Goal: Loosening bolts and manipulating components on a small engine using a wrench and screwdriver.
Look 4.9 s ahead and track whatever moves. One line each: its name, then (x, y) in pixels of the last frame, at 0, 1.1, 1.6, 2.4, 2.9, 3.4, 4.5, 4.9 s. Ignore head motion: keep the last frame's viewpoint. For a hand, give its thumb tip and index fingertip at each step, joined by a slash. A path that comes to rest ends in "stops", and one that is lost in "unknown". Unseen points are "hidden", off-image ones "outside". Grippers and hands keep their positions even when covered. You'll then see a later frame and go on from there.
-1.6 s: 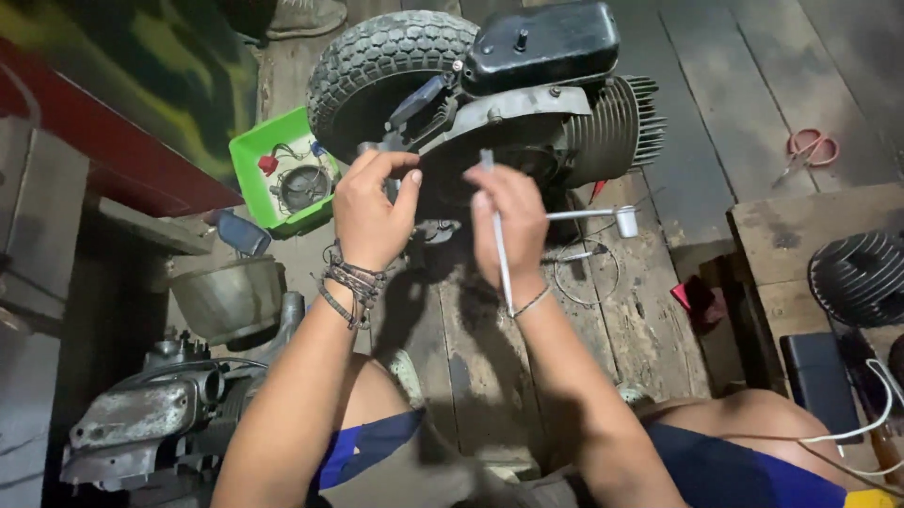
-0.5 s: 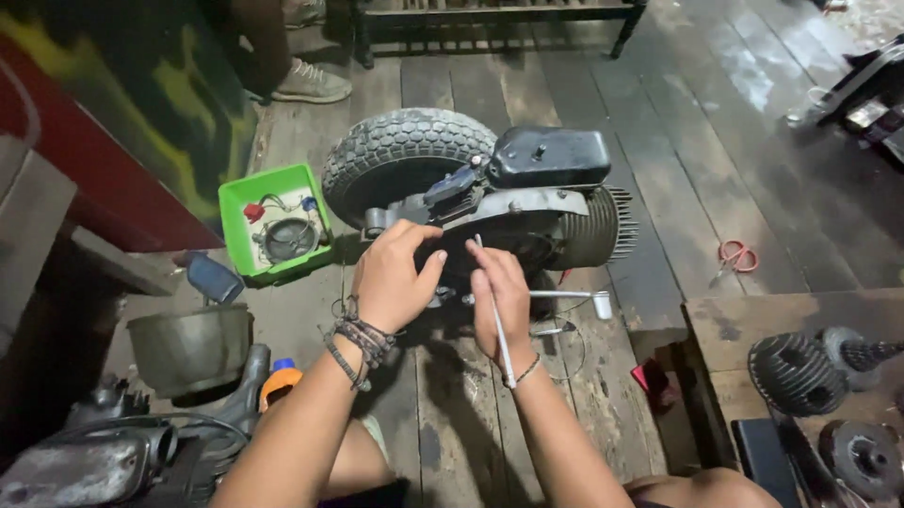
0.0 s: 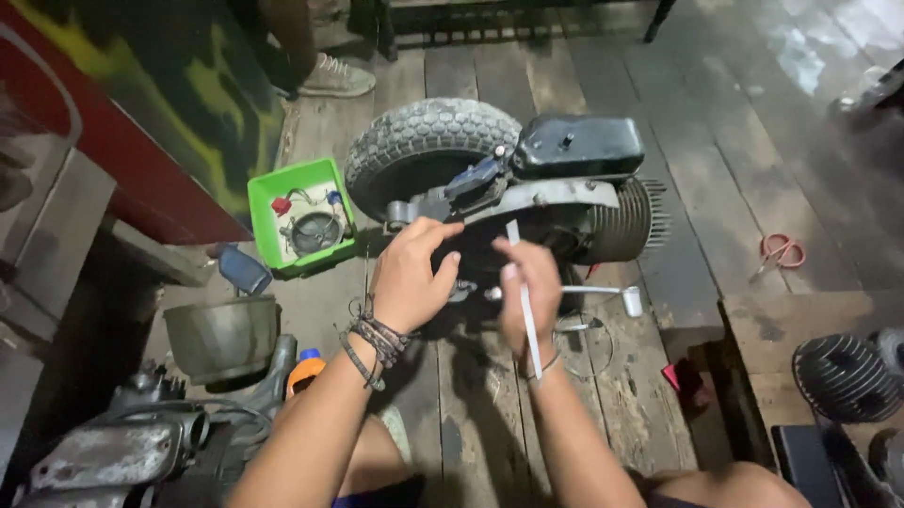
thin silver screwdriver shaft: (525, 299) (527, 309) (524, 304) (520, 310) (490, 312) (474, 327) (468, 330) (469, 333)
left hand: (453, 255)/(462, 228) (455, 282)/(437, 238) (474, 286)/(437, 241) (462, 291)/(439, 240) (431, 287)/(434, 244) (397, 275)/(412, 238) (396, 273)/(411, 240) (403, 273)/(418, 243)
right hand: (512, 266)/(496, 244) (504, 267)/(486, 266) (511, 266)/(490, 256) (512, 267)/(495, 262) (473, 275)/(458, 265) (454, 292)/(437, 283) (453, 289)/(440, 288) (450, 295)/(441, 295)

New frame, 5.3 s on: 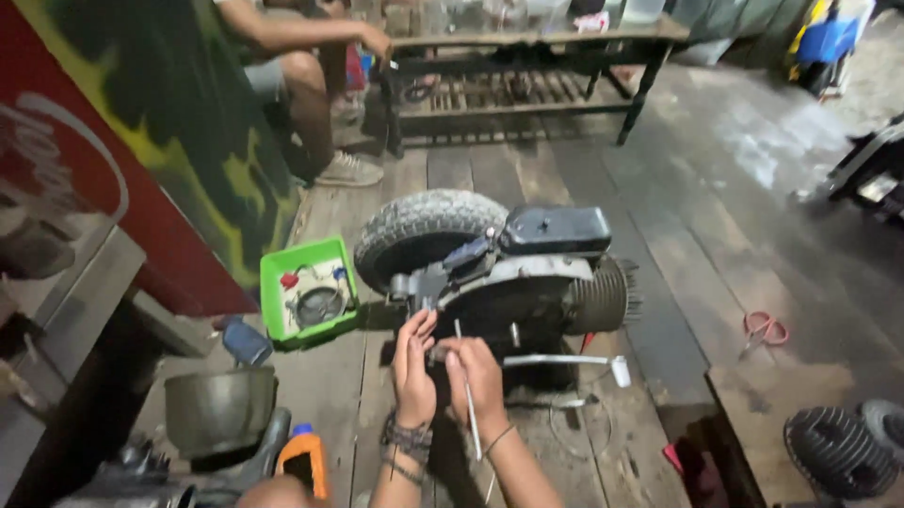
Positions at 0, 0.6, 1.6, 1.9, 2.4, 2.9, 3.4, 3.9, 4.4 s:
thin silver screwdriver shaft: (468, 389) (470, 397) (566, 367) (662, 396) (635, 503) (631, 482) (602, 477) stops
left hand: (412, 339)/(425, 314) (414, 340)/(427, 313) (409, 341)/(417, 315) (519, 369)/(527, 356) (565, 426)/(572, 439) (618, 440)/(622, 452) (798, 504)/(794, 500) (771, 500)/(767, 494) (718, 446)/(718, 448)
right hand: (452, 355)/(441, 348) (455, 359)/(443, 361) (564, 315)/(544, 316) (666, 363)/(652, 354) (626, 483)/(616, 485) outside outside outside outside

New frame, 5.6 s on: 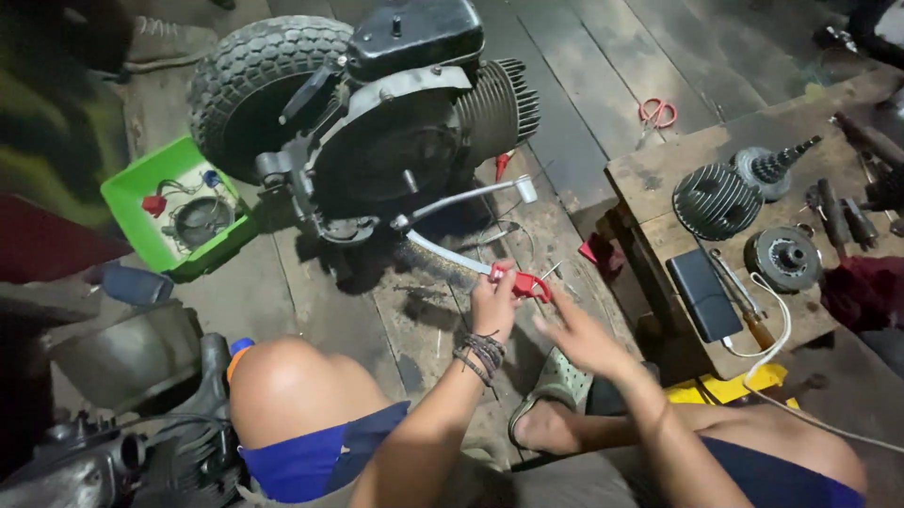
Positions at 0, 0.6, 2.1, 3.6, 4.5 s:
wire brush with red handle: (480, 268) (404, 258) (338, 213) (390, 188) (339, 221)
left hand: (512, 272)/(510, 265) (442, 276)/(402, 250) (186, 179)/(182, 153) (227, 181)/(230, 160) (222, 168)/(222, 148)
right hand: (535, 324)/(544, 284) (430, 287)/(437, 281) (300, 239)/(289, 254) (344, 211)/(330, 212) (303, 250)/(292, 255)

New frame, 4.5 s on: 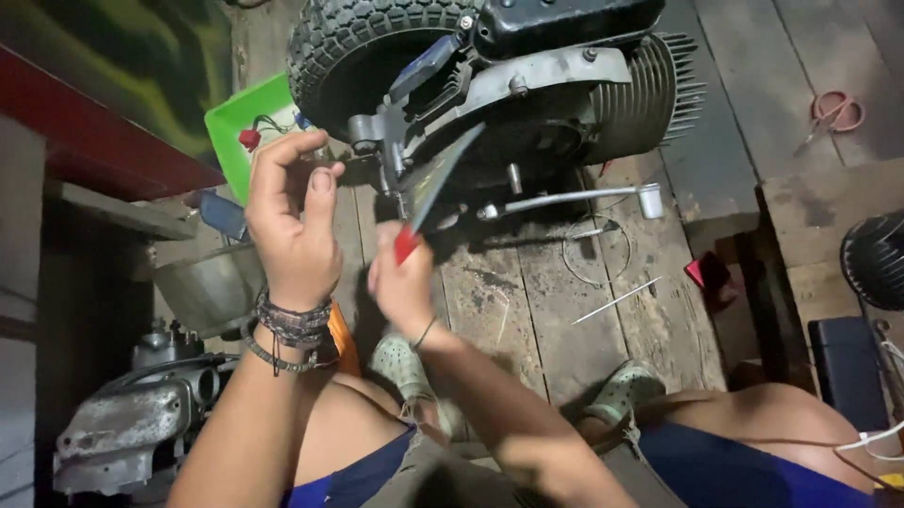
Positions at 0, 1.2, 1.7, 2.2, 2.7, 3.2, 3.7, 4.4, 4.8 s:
wire brush with red handle: (427, 206) (439, 214) (438, 239) (446, 232) (453, 208) (426, 226) (437, 213) (525, 179) (494, 183)
left hand: (316, 167)/(319, 137) (289, 169)/(294, 142) (290, 167)/(293, 140) (315, 182)/(315, 147) (297, 170)/(299, 136) (300, 165)/(303, 136) (288, 167)/(287, 137) (284, 156)/(285, 125) (290, 148)/(290, 122)
right hand: (385, 235)/(374, 238) (420, 234)/(414, 242) (432, 262)/(431, 263) (435, 259)/(431, 253) (418, 236)/(404, 237) (393, 257)/(381, 261) (382, 247)/(368, 240) (454, 189)/(437, 182) (430, 192)/(413, 189)

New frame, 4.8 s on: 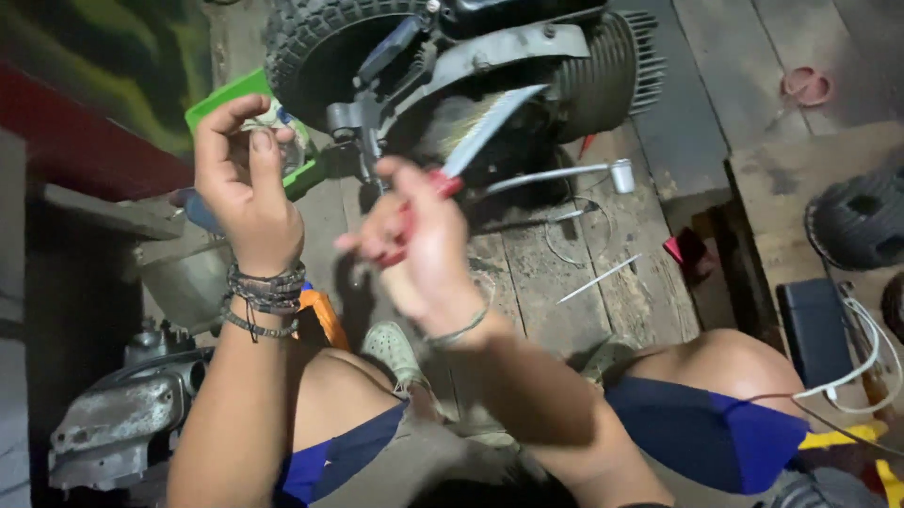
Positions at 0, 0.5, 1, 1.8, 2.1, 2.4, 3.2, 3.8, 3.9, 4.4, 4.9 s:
wire brush with red handle: (462, 158) (696, 134) (519, 117) (692, 91) (559, 122) (704, 94) (665, 97) (683, 83) (588, 125) (713, 90) (626, 73)
left hand: (257, 127)/(257, 102) (296, 96)/(293, 63) (266, 130)/(265, 101) (258, 123)/(261, 98) (298, 116)/(300, 91) (269, 131)/(268, 106) (260, 116)/(259, 89) (280, 111)/(279, 86) (294, 106)/(289, 80) (293, 104)/(293, 79) (319, 118)/(316, 89)
right hand: (401, 170)/(384, 167) (682, 194)/(690, 176) (536, 118)/(580, 107) (715, 89)/(727, 106) (591, 109)/(633, 131) (724, 91)/(739, 119) (677, 102)/(705, 111) (717, 82)/(745, 92) (606, 116)/(657, 138) (735, 91)/(776, 109) (629, 69)/(665, 93)

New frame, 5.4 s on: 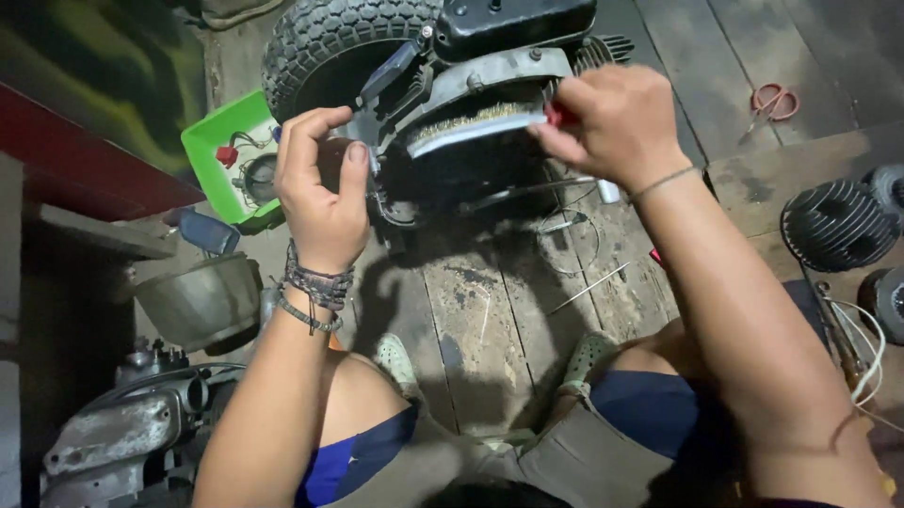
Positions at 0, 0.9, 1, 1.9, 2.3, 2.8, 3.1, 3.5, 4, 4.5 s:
wire brush with red handle: (514, 121) (488, 134) (544, 111) (549, 114) (556, 107) (524, 127) (653, 118) (771, 151) (729, 117) (524, 121)
left hand: (351, 143)/(349, 118) (344, 145)/(340, 119) (364, 150)/(358, 120) (387, 144)/(380, 118) (372, 139)/(366, 113) (454, 143)/(447, 114) (618, 145)/(622, 102) (689, 169)/(702, 134) (577, 161)/(580, 130) (321, 184)/(314, 160)
right hand: (527, 123)/(570, 125) (509, 132)/(562, 132) (564, 112)/(595, 113) (556, 119)/(601, 130) (581, 118)/(618, 120) (531, 131)/(568, 134) (664, 123)/(717, 131) (794, 164)/(845, 192) (744, 131)/(779, 131) (546, 124)/(582, 105)

